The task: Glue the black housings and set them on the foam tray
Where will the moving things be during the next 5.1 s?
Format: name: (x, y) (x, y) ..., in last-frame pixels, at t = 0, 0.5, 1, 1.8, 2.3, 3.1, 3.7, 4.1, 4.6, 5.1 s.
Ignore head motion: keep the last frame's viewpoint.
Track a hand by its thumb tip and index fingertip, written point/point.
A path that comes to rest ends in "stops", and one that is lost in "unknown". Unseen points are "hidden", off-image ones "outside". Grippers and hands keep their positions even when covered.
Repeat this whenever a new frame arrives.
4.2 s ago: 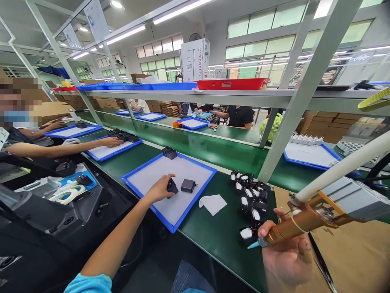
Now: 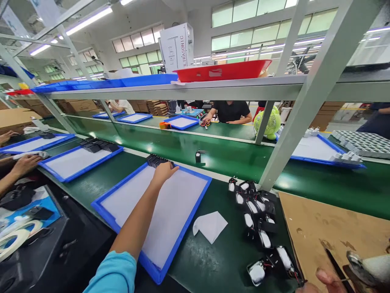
gold pneumatic glue gun: hidden hidden outside outside outside (332, 268) (342, 285) outside (338, 291) (352, 280)
black adapter housing: (198, 157) (194, 151) (204, 241) (203, 272) (205, 273) (211, 286) outside (220, 292) (222, 290) (208, 275)
left hand: (179, 167)/(173, 166) (199, 156)/(195, 149) (205, 264)/(213, 221) (205, 264)/(210, 250) (200, 258)/(208, 235) outside/(213, 273) outside/(214, 275) outside/(220, 274) outside/(223, 273) (201, 260)/(210, 247)

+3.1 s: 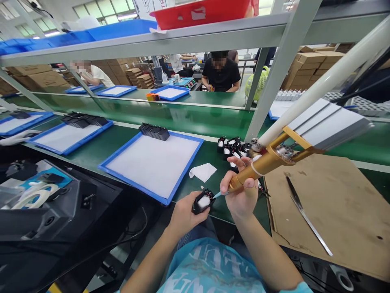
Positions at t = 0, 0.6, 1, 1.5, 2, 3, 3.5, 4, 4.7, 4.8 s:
gold pneumatic glue gun: (272, 159) (274, 163) (270, 164) (270, 163) (282, 163) (296, 169) (324, 188) (323, 187) (293, 172) (291, 171)
black adapter housing: (203, 202) (204, 204) (209, 202) (210, 201) (201, 197) (203, 196) (188, 182) stops
black adapter housing: (236, 191) (236, 191) (236, 191) (236, 191) (236, 191) (236, 191) (236, 191) (222, 202) stops
left hand: (206, 208)/(204, 196) (207, 209)/(204, 195) (212, 207)/(209, 194) (213, 206)/(210, 193) (195, 190)/(202, 184) (205, 197)/(206, 190) (229, 201)/(225, 177) (219, 209)/(228, 184) (223, 212)/(221, 200) (223, 209)/(220, 196)
right hand: (248, 177)/(241, 160) (255, 185)/(244, 162) (247, 184)/(239, 165) (262, 187)/(243, 165) (274, 184)/(261, 161) (291, 190)/(275, 170) (331, 215)/(292, 187) (326, 213)/(293, 186) (285, 193)/(268, 175) (280, 190)/(266, 173)

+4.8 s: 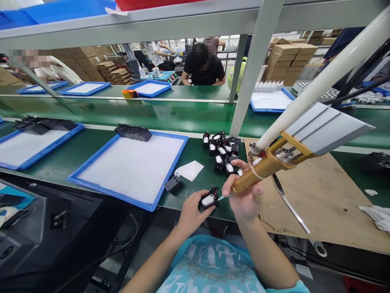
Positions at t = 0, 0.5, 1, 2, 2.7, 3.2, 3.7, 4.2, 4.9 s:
gold pneumatic glue gun: (271, 164) (269, 163) (266, 162) (268, 159) (277, 164) stops
black adapter housing: (208, 201) (208, 204) (207, 203) (204, 200) (200, 192) (203, 193) (202, 194) (202, 197) (205, 192)
left hand: (212, 206)/(209, 194) (211, 208)/(208, 196) (211, 206)/(207, 195) (201, 204)/(207, 190) (205, 198)/(195, 179) (205, 200)/(201, 185) (206, 201)/(199, 188) (207, 199)/(208, 177) (208, 196)/(213, 187)
right hand: (260, 185)/(248, 168) (254, 181)/(242, 165) (258, 181)/(243, 163) (264, 179)/(246, 157) (273, 180)/(255, 165) (274, 181)/(259, 165) (274, 182)/(257, 165) (278, 184)/(260, 167) (273, 181)/(258, 168)

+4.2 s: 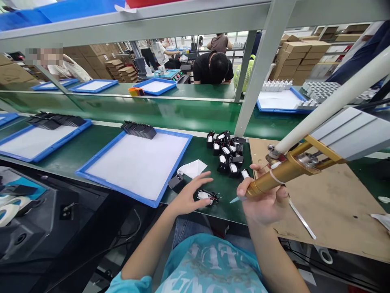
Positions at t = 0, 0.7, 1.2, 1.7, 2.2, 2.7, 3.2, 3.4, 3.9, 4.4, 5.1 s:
gold pneumatic glue gun: (291, 168) (288, 167) (289, 170) (292, 171) (295, 172) (300, 173) (300, 171) (299, 171) (298, 172) (274, 161) (273, 163)
black adapter housing: (205, 196) (208, 192) (209, 196) (208, 196) (190, 189) (180, 186) stops
black adapter housing: (223, 163) (223, 163) (223, 163) (223, 163) (223, 163) (226, 156) (214, 175) (214, 179) (215, 190) (212, 194) (209, 199)
left hand: (210, 198)/(212, 176) (211, 195)/(217, 186) (208, 196)/(219, 191) (214, 199)/(218, 194) (195, 193)/(197, 185) (212, 167)/(231, 155) (216, 177)/(214, 170) (214, 182)/(214, 164) (219, 194)/(220, 186) (218, 197)/(215, 186) (214, 203)/(208, 193)
right hand: (285, 186)/(267, 169) (280, 184)/(264, 170) (281, 185)/(268, 173) (283, 186)/(268, 175) (287, 189)/(274, 174) (293, 192)/(275, 173) (292, 191)/(278, 172) (290, 190)/(278, 171) (290, 190)/(276, 172) (266, 179)/(254, 164) (259, 181)/(247, 164)

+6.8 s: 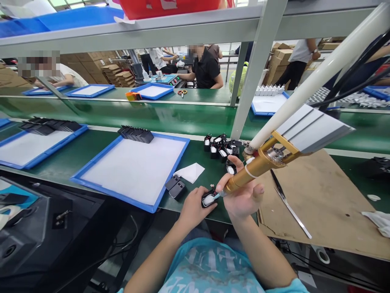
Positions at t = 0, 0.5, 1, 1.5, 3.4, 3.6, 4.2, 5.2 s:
gold pneumatic glue gun: (263, 162) (275, 166) (277, 166) (278, 167) (282, 170) (284, 168) (283, 164) (285, 168)
black adapter housing: (173, 185) (173, 185) (173, 185) (173, 185) (157, 164) (154, 141) (151, 136) (155, 138)
black adapter housing: (177, 190) (177, 190) (177, 190) (177, 190) (155, 169) (156, 145) (156, 137) (160, 139)
black adapter housing: (209, 199) (210, 194) (210, 198) (212, 199) (149, 174) (156, 148) (159, 138) (163, 140)
black adapter housing: (207, 142) (207, 142) (207, 142) (207, 142) (207, 142) (207, 142) (207, 142) (206, 201)
left hand: (215, 204)/(210, 196) (215, 192)/(216, 186) (212, 197)/(220, 182) (215, 197)/(217, 192) (149, 161)/(157, 151) (162, 142)/(153, 134) (165, 143)/(157, 126) (209, 216)/(211, 188)
right hand: (262, 183)/(244, 161) (277, 183)/(259, 165) (282, 184)/(265, 165) (282, 185)/(264, 167) (286, 182)/(276, 161) (287, 184)/(274, 160) (283, 179)/(272, 159) (282, 188)/(264, 171)

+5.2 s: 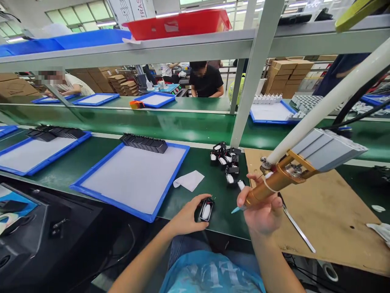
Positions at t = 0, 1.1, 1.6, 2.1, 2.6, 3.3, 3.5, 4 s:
gold pneumatic glue gun: (282, 177) (264, 173) (258, 170) (254, 174) (269, 174) (275, 178) (277, 178) (286, 182)
black adapter housing: (205, 211) (207, 214) (207, 211) (209, 212) (207, 207) (209, 209) (209, 209) (195, 199)
left hand: (208, 226)/(211, 197) (211, 219)/(206, 209) (212, 216)/(206, 207) (214, 215)/(209, 203) (213, 211)/(212, 191) (209, 210)/(217, 196) (211, 210)/(217, 199) (198, 200)/(204, 188)
right hand: (280, 198)/(263, 180) (248, 189)/(240, 178) (243, 188)/(238, 166) (245, 195)/(230, 173) (265, 193)/(248, 178) (274, 195)/(258, 179) (276, 195)/(260, 180) (286, 199)/(269, 181)

